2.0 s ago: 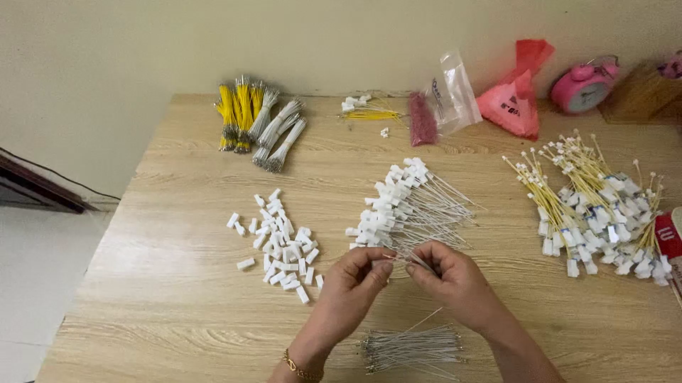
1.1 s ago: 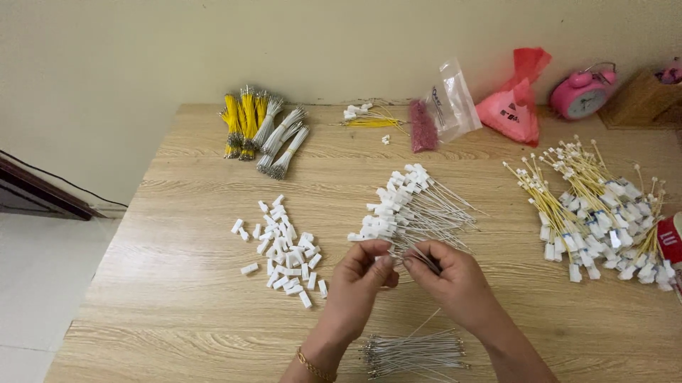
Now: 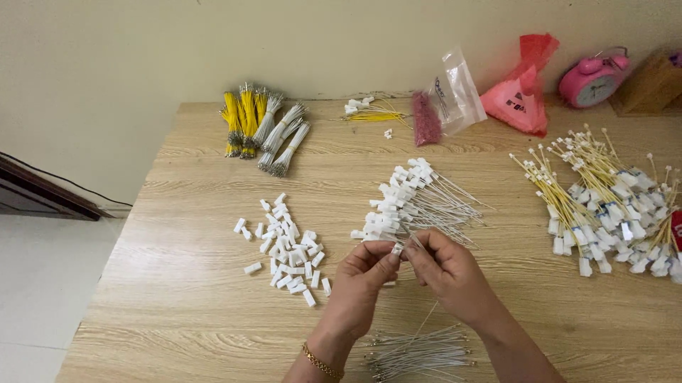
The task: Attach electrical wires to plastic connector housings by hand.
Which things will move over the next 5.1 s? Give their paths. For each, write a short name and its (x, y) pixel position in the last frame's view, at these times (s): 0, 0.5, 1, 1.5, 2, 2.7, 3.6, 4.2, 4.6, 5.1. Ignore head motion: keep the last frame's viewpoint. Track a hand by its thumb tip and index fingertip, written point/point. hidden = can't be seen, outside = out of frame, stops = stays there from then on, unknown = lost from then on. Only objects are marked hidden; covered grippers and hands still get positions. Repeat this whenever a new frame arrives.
small bunch of white wires: (419, 244) (423, 254) (425, 251) (422, 250) (412, 250) (479, 232) (427, 250) (430, 252) (436, 251) (430, 255)
white plastic connector housing: (396, 249) (380, 240) (386, 246) (388, 247) (387, 250) (375, 240) hidden hidden hidden hidden
left hand: (393, 256)/(394, 246) (372, 242)/(374, 233) (383, 249)/(381, 238) (388, 249)/(384, 240) (385, 251)/(381, 243) (385, 242)/(373, 222) (353, 243)/(356, 238) (398, 252)/(401, 250) (385, 248)/(391, 242) (388, 251)/(395, 247)
right hand: (411, 251)/(405, 254) (410, 257)/(408, 256) (409, 254)/(411, 255) (409, 253)/(409, 246) (405, 258)/(411, 249) (472, 244)/(462, 232) (414, 255)/(410, 255) (415, 257)/(412, 252) (421, 256)/(419, 251) (412, 258)/(413, 257)

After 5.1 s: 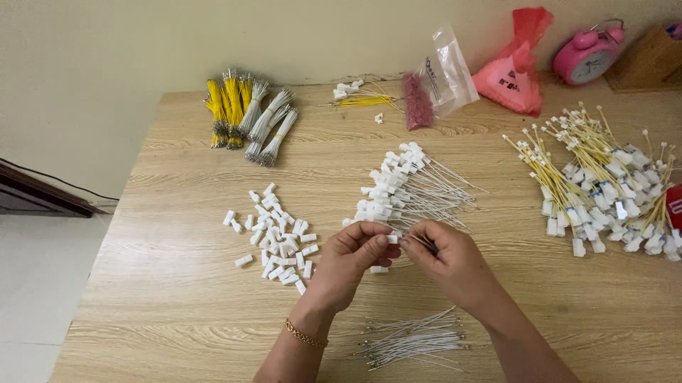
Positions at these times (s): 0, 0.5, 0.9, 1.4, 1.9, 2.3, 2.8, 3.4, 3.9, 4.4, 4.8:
small bunch of white wires: (424, 242) (416, 240) (410, 239) (413, 217) (414, 222) (418, 234) (422, 229) (423, 235) (415, 238) (407, 238) (399, 229)
left hand: (381, 238)/(388, 234) (381, 240)/(386, 234) (378, 239)/(381, 234) (312, 239)/(311, 234) (356, 222)/(361, 216) (388, 229)/(395, 227) (387, 227)/(394, 231) (366, 219)/(387, 228) (366, 217)/(383, 227) (373, 220)/(386, 230) (345, 221)/(338, 210)
right hand: (406, 245)/(406, 243) (401, 243)/(404, 246) (396, 242)/(399, 246) (411, 229)/(402, 221) (408, 230)/(406, 229) (405, 239)/(407, 239) (406, 235)/(402, 231) (407, 241)/(406, 235) (405, 241)/(405, 234) (399, 243)/(401, 235) (403, 233)/(399, 225)

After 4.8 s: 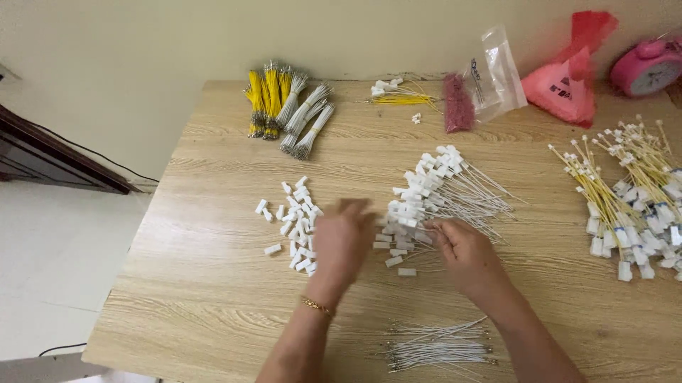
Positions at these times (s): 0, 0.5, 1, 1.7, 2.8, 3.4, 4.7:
small bunch of white wires: (428, 229) (441, 222) (451, 232) (454, 229) (460, 227) (454, 232) (441, 214)
left hand: (373, 216)/(367, 205) (336, 220)/(336, 214) (414, 222)/(419, 216) (421, 223)/(428, 222) (427, 225)/(433, 228) (405, 214)/(412, 209) (327, 214)/(324, 204)
right hand: (433, 233)/(428, 226) (438, 230)/(442, 224) (436, 236)/(432, 228) (440, 230)/(435, 228) (443, 233)/(438, 231) (442, 236)/(443, 225) (445, 220)/(439, 213)

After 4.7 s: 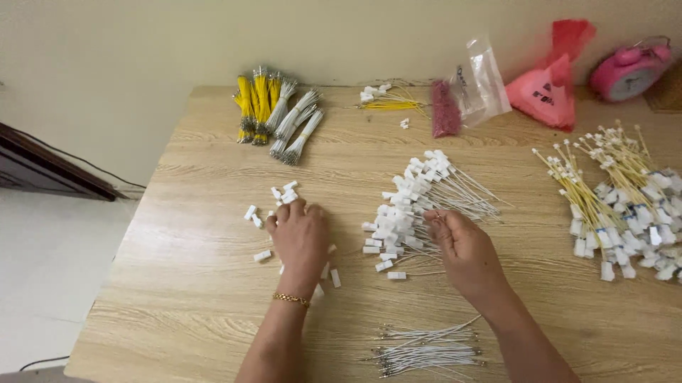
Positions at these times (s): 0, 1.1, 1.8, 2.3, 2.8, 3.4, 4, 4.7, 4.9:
small bunch of white wires: (430, 218) (429, 228) (430, 228) (426, 228) (416, 220) (422, 226) (432, 221) stops
white plastic connector housing: hidden hidden hidden hidden hidden (347, 218) (402, 211) (407, 215) (406, 215)
left hand: (319, 219)/(315, 209) (394, 211)/(398, 196) (398, 218)/(398, 207) (401, 221)/(399, 212) (381, 232)/(369, 206) (354, 224)/(350, 216) (394, 211)/(394, 204) (400, 219)/(401, 206) (399, 217)/(401, 205)
right hand: (434, 224)/(428, 217) (428, 236)/(427, 227) (426, 234)/(429, 223) (416, 231)/(425, 224) (418, 231)/(413, 225) (422, 232)/(420, 227) (429, 227)/(431, 220) stops

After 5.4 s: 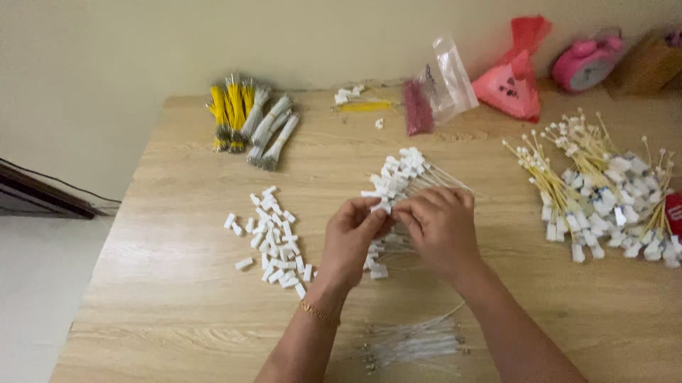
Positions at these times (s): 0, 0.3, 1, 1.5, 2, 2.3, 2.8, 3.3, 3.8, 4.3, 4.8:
large bunch of white wires: (413, 343) (413, 343) (413, 343) (413, 343) (397, 353) (388, 324) (397, 272) (396, 269) (441, 251) (456, 216) (398, 241)
left hand: (380, 211)/(380, 203) (381, 218)/(378, 202) (345, 262)/(343, 244) (362, 271)/(362, 252) (347, 263)/(346, 243) (349, 261)/(350, 243) (373, 267)/(370, 246) (381, 261)/(375, 238) (429, 343)/(417, 294) (412, 340)/(406, 339) (377, 204)/(390, 182)
right hand: (398, 215)/(401, 209) (396, 313)/(397, 301) (425, 343)/(430, 329) (428, 332)/(431, 323) (406, 355)/(407, 335) (410, 332)/(412, 322) (409, 278)/(402, 274) (399, 282)/(392, 284) (442, 238)/(426, 243) (462, 200)/(442, 194) (401, 255)/(401, 261)

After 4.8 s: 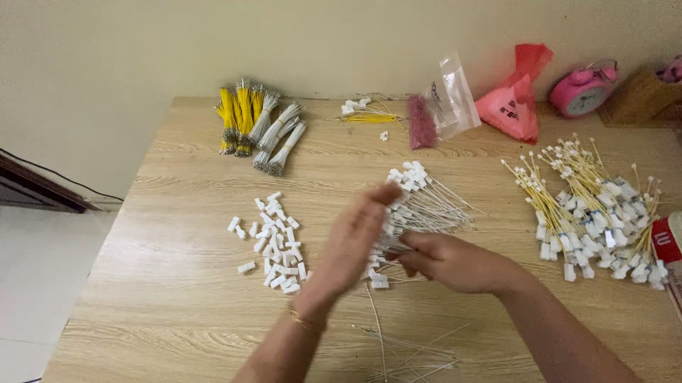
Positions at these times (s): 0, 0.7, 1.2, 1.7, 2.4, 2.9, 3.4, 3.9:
large bunch of white wires: (403, 245) (419, 241) (397, 234) (410, 230) (410, 247) (398, 253) (408, 227) (416, 217)
white plastic connector housing: hidden hidden hidden hidden hidden hidden (348, 243) (378, 230)
left hand: (385, 207)/(397, 187) (391, 246)/(383, 237) (400, 255)/(403, 261) (392, 255)/(386, 239) (354, 233)/(356, 223) (323, 290)/(316, 282) (344, 243)/(346, 237) (366, 223)/(373, 208)
right hand: (402, 259)/(401, 265) (433, 207)/(413, 211) (403, 222)/(387, 212) (406, 230)/(391, 227) (414, 254)/(403, 253) (389, 265)/(392, 270) (398, 239)/(392, 241) (404, 228)/(412, 234)

